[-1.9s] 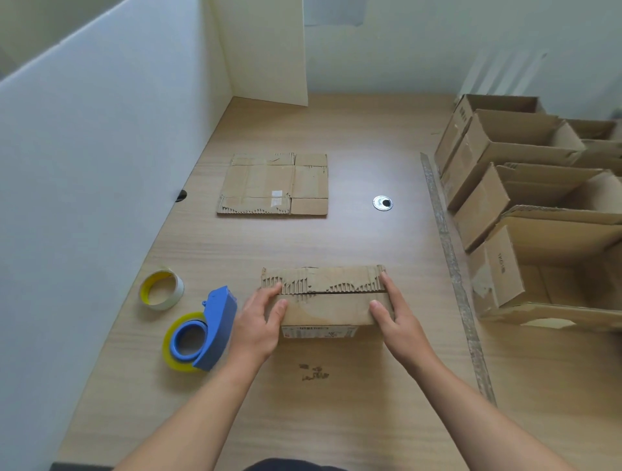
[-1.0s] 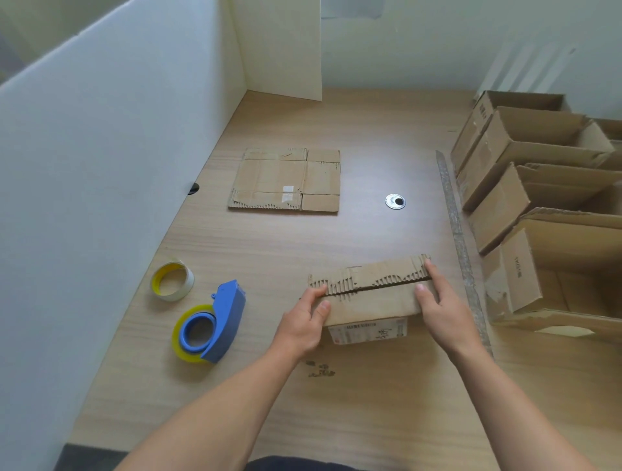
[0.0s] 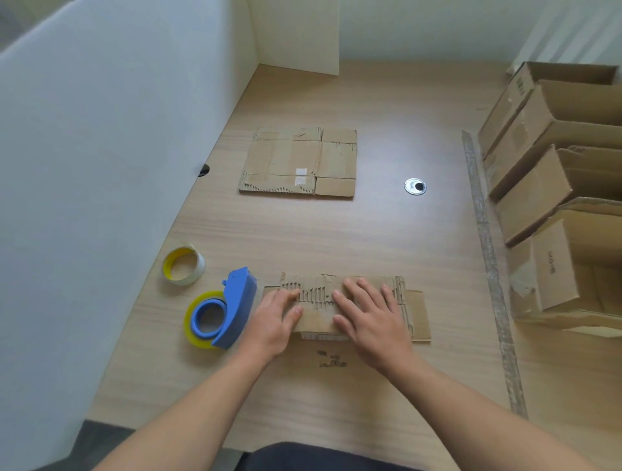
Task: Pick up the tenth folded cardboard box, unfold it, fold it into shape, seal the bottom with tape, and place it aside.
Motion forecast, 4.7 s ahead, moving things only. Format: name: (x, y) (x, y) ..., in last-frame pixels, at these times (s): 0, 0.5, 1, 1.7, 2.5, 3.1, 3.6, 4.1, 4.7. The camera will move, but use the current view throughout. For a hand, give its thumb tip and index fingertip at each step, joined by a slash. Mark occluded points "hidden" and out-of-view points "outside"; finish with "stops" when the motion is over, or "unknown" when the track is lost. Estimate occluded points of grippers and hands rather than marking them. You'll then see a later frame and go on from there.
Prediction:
small brown cardboard box: (342, 308) (337, 303) (338, 302) (384, 294) (400, 307) (400, 307) (400, 307) (411, 313) (418, 318)
blue tape dispenser: (222, 312) (219, 304) (227, 294) (309, 296) (288, 307) (317, 305) (329, 308) stops
left hand: (299, 304)/(297, 292) (240, 308)/(224, 277) (242, 296)/(222, 265) (310, 323)/(324, 296) (286, 306)/(311, 272) (332, 294)/(343, 280) (345, 299)/(354, 285) (347, 296)/(355, 280) (341, 298)/(355, 280)
right hand: (338, 316)/(339, 297) (336, 314)/(339, 298) (333, 312)/(334, 293) (346, 306)/(340, 286) (377, 291)/(368, 294) (404, 292)/(405, 298) (442, 312)/(442, 315) (424, 309)/(433, 298) (392, 341)/(394, 285)

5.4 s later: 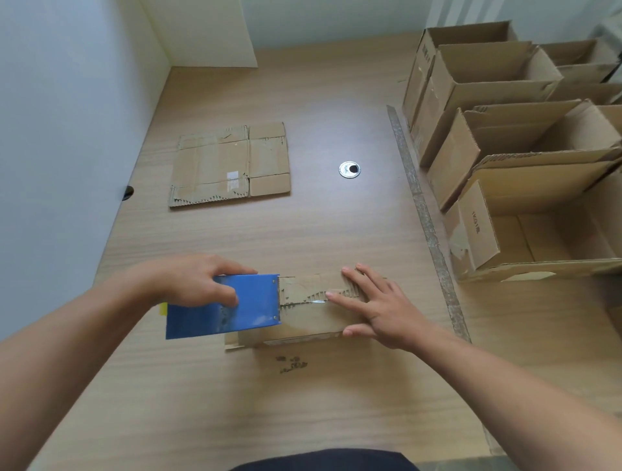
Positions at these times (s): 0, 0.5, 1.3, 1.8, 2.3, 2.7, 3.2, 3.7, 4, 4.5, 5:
small brown cardboard box: (303, 309) (289, 308) (261, 303) (267, 309) (259, 320) (250, 320) (245, 297) (247, 292) (240, 298) (255, 287) (267, 287)
blue tape dispenser: (223, 307) (160, 308) (157, 315) (194, 319) (206, 340) (166, 343) (153, 339) (162, 329) (164, 327) (176, 319) (176, 313)
left hand: (239, 300)/(263, 275) (175, 305)/(212, 292) (169, 310)/(203, 299) (206, 312)/(224, 306) (212, 327)/(219, 324) (165, 335)/(183, 298) (148, 332)/(160, 293) (159, 321)/(170, 282) (162, 320)/(172, 280) (172, 313)/(179, 275) (172, 315)/(184, 271)
right hand: (342, 328)/(328, 290) (340, 330)/(325, 293) (340, 328)/(322, 292) (338, 324)/(321, 296) (297, 314)/(303, 293) (229, 312)/(256, 291) (246, 327)/(248, 303) (253, 335)/(243, 314) (255, 294)/(260, 262) (256, 280)/(267, 242) (262, 238)/(267, 213)

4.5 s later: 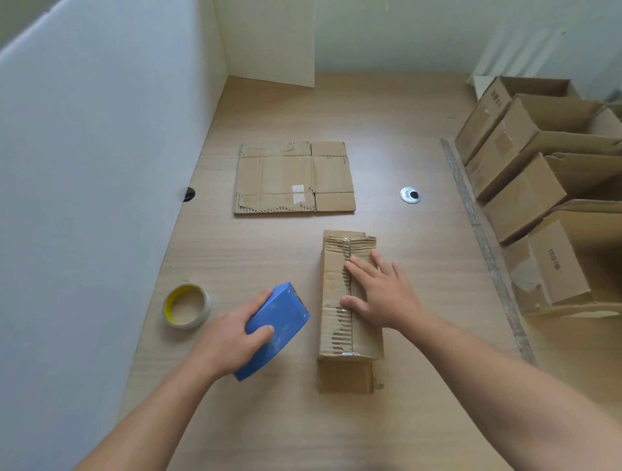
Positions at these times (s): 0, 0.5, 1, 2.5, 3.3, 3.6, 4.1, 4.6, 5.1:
small brown cardboard box: (349, 304) (351, 305) (350, 309) (347, 296) (347, 296) (347, 296) (347, 296) (347, 296) (340, 286)
blue tape dispenser: (269, 330) (278, 324) (275, 314) (270, 345) (253, 366) (262, 356) (269, 340) (266, 334) (265, 330)
left hand: (267, 324)/(271, 285) (277, 326)/(283, 282) (271, 315)/(272, 276) (277, 372)/(294, 329) (256, 365)/(289, 328) (275, 347)/(305, 333) (285, 335)/(308, 325) (283, 330)/(305, 313) (281, 327)/(303, 311)
right hand: (340, 296)/(346, 259) (343, 254)/(344, 229) (339, 262)/(339, 252) (329, 330)/(329, 286) (412, 332)/(417, 346) (405, 341)/(416, 356) (389, 339)/(395, 358) (376, 337)/(382, 350) (364, 334)/(373, 343)

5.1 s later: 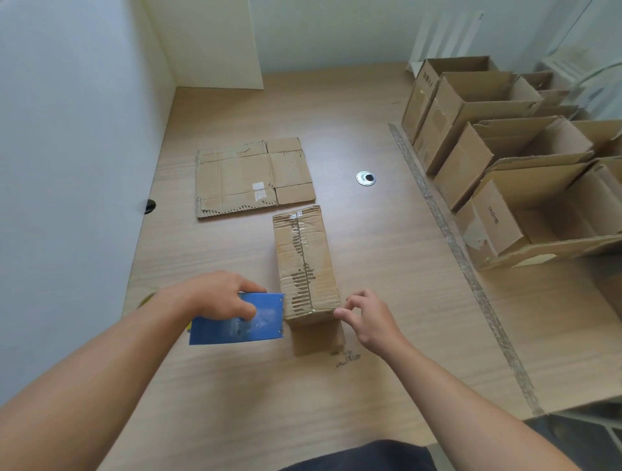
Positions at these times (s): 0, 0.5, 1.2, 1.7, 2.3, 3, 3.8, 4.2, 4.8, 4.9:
small brown cardboard box: (305, 269) (291, 264) (287, 258) (285, 258) (283, 262) (302, 272) (323, 272) stops
blue tape dispenser: (236, 320) (239, 321) (207, 351) (246, 305) (220, 310) (226, 319) stops
left hand: (250, 313)/(272, 297) (248, 311)/(272, 286) (200, 340)/(222, 304) (244, 298)/(247, 268) (241, 309)/(225, 275) (284, 320)/(281, 287) (299, 312)/(296, 311) (307, 312)/(304, 305) (314, 312)/(307, 301) (315, 312)/(306, 299)
right hand: (334, 310)/(343, 317) (325, 308)/(298, 279) (304, 298)/(295, 279) (303, 302)/(294, 278) (298, 310)/(289, 286) (322, 318)/(309, 293) (337, 321)/(327, 297) stops

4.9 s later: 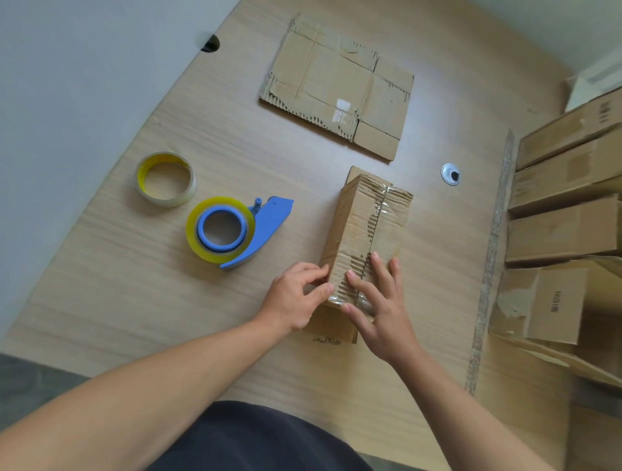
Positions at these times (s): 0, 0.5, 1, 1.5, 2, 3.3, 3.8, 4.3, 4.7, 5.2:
small brown cardboard box: (365, 247) (368, 252) (370, 283) (362, 280) (379, 274) (347, 252) stops
blue tape dispenser: (234, 230) (234, 230) (234, 230) (234, 230) (234, 230) (236, 220) (236, 235) (269, 283) (292, 298) (246, 311)
left hand: (331, 283)/(327, 262) (332, 279)/(333, 256) (325, 277)/(341, 262) (325, 276)/(312, 246) (361, 262)/(353, 212) (258, 242)/(266, 202) (240, 259)/(256, 213) (258, 322)/(290, 286) (268, 331)/(320, 286) (252, 318)/(302, 285)
right hand: (343, 304)/(347, 274) (344, 308)/(353, 272) (397, 287)/(409, 263) (424, 273)/(430, 284) (416, 317)/(431, 277) (330, 299)/(340, 262) (328, 269)/(338, 234) (326, 282)/(319, 249) (354, 283)/(351, 294) (402, 318)/(404, 334)

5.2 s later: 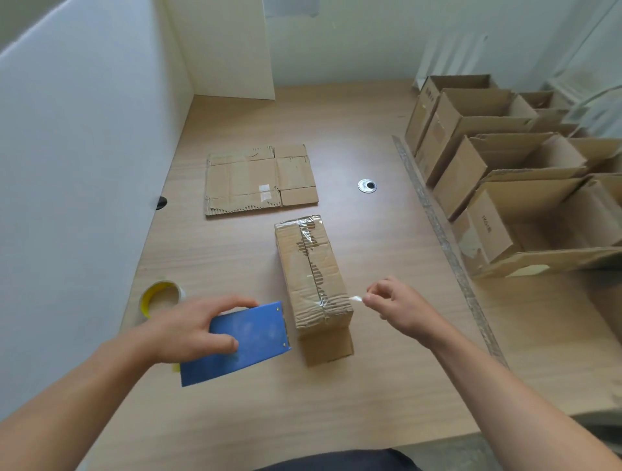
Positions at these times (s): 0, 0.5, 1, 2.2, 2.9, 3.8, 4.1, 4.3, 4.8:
small brown cardboard box: (313, 280) (313, 280) (313, 280) (308, 258) (305, 254) (305, 260) (304, 266) (306, 265) (307, 258)
blue tape dispenser: (234, 345) (245, 331) (247, 327) (247, 314) (251, 298) (216, 323) stops
left hand: (236, 344)/(261, 306) (255, 327)/(270, 304) (257, 323)/(271, 300) (250, 316)/(265, 286) (256, 305)/(261, 271) (242, 338)/(237, 301) (237, 333)/(229, 301) (268, 332)/(262, 313) (291, 305)/(282, 294)
right hand: (364, 299)/(370, 309) (356, 304)/(360, 314) (350, 306)/(356, 323) (321, 295)/(310, 276) (315, 294)/(309, 274) (306, 307)/(301, 283) (313, 310)/(305, 285) (329, 297)/(333, 269) (327, 299)/(333, 281)

